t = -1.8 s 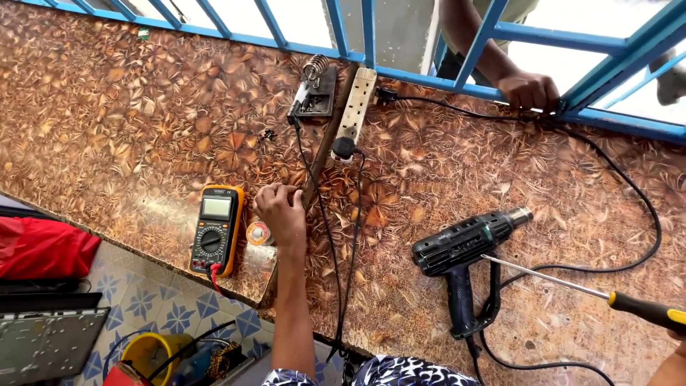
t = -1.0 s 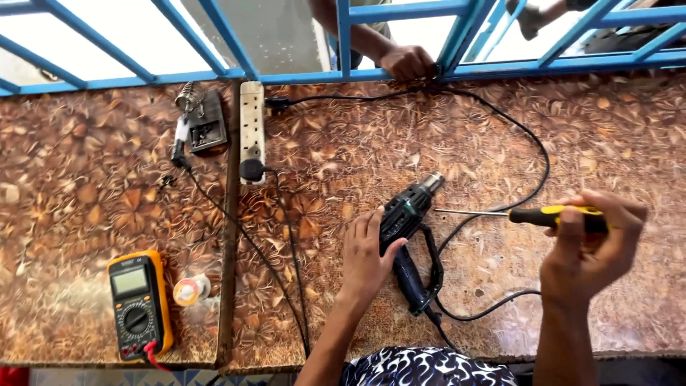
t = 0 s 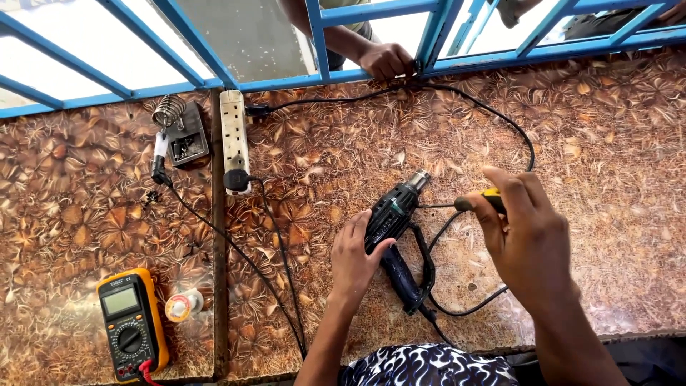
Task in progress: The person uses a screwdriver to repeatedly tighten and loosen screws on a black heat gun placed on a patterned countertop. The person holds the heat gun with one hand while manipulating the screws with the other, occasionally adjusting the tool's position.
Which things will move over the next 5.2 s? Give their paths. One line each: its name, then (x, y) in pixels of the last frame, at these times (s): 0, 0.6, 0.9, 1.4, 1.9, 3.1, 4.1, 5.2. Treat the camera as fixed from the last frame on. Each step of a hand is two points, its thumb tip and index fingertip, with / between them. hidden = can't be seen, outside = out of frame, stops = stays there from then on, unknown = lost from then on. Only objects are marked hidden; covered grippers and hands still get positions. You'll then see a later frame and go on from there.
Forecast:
black and yellow screwdriver: (467, 203) (464, 211) (472, 203) (460, 192) (470, 166) (415, 167) (409, 171) (420, 170)
right hand: (474, 203)/(488, 173) (485, 239)/(460, 218) (483, 202)/(497, 182) (466, 198)/(479, 173) (498, 166)/(521, 134) (423, 174)/(419, 163) (449, 184)/(420, 195) (434, 179)/(405, 168)

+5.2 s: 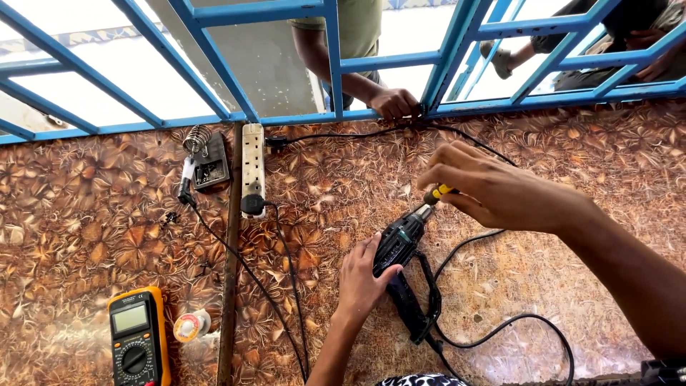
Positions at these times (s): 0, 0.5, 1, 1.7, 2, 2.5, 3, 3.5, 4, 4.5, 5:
black and yellow screwdriver: (433, 196) (430, 203) (427, 202) (437, 186) (431, 196) (430, 199) (443, 197) (441, 194) (452, 196) (477, 245) (486, 256)
left hand: (401, 266)/(376, 234) (401, 265)/(376, 233) (403, 269)/(379, 236) (402, 270)/(378, 236) (400, 266)/(376, 234) (401, 266)/(376, 234) (401, 265)/(376, 233) (401, 266)/(376, 234) (402, 265)/(377, 233) (388, 253)/(379, 232) (322, 253)/(326, 252)
right hand: (445, 205)/(419, 194) (444, 205)/(433, 216) (439, 213)/(424, 214) (432, 200)/(430, 173) (455, 200)/(419, 207) (453, 214)/(424, 207) (448, 191)/(439, 156) (465, 200)/(435, 182) (472, 200)/(465, 170) (525, 254)/(533, 237) (539, 258)/(550, 248)

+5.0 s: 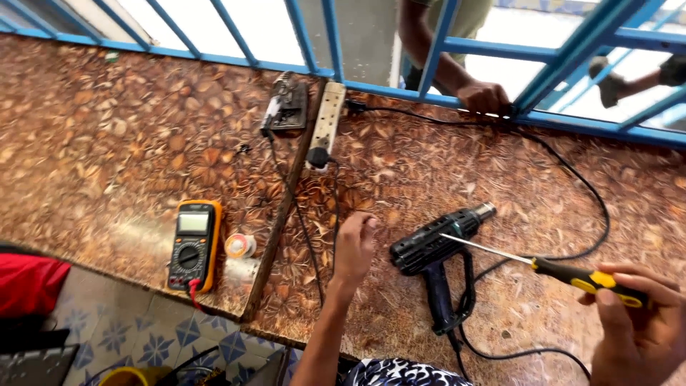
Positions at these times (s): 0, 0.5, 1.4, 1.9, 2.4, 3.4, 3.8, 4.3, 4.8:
black and yellow screwdriver: (547, 268) (532, 271) (577, 250) (557, 246) (552, 249) (555, 259) (529, 247) (534, 247) (539, 255)
black heat gun: (437, 248) (437, 248) (447, 242) (453, 245) (451, 244) stops
left hand: (372, 220)/(376, 221) (283, 209)/(279, 214) (440, 252)/(434, 256) (463, 255)/(441, 216) (459, 258)/(447, 208) (461, 264)/(446, 217) stops
right hand: (609, 287)/(626, 280) (591, 286)/(605, 275) (622, 260)/(635, 252) (588, 259)/(602, 250) (570, 264)/(585, 260) (578, 281)/(550, 258) (563, 267)/(539, 248) (533, 265)/(535, 258) (538, 280)/(559, 248)

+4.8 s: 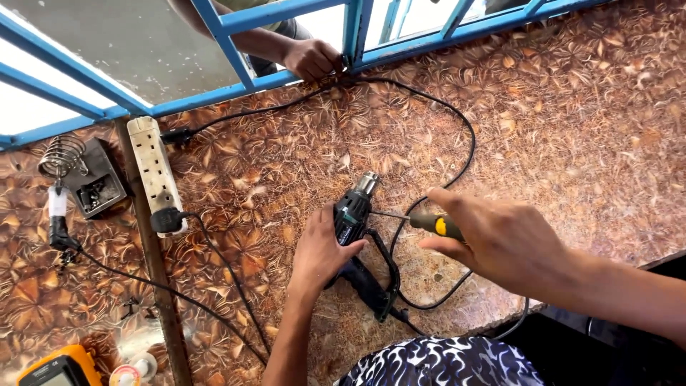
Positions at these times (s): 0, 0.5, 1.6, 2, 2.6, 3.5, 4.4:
black and yellow screwdriver: (419, 221) (421, 215) (421, 206) (427, 202) (419, 208) (451, 203) (440, 219)
right hand: (428, 249)/(433, 204) (442, 238)/(462, 210) (452, 218)/(442, 199) (444, 216)/(449, 188) (414, 224)/(417, 204) (472, 213)/(480, 196) (461, 236)/(460, 223)

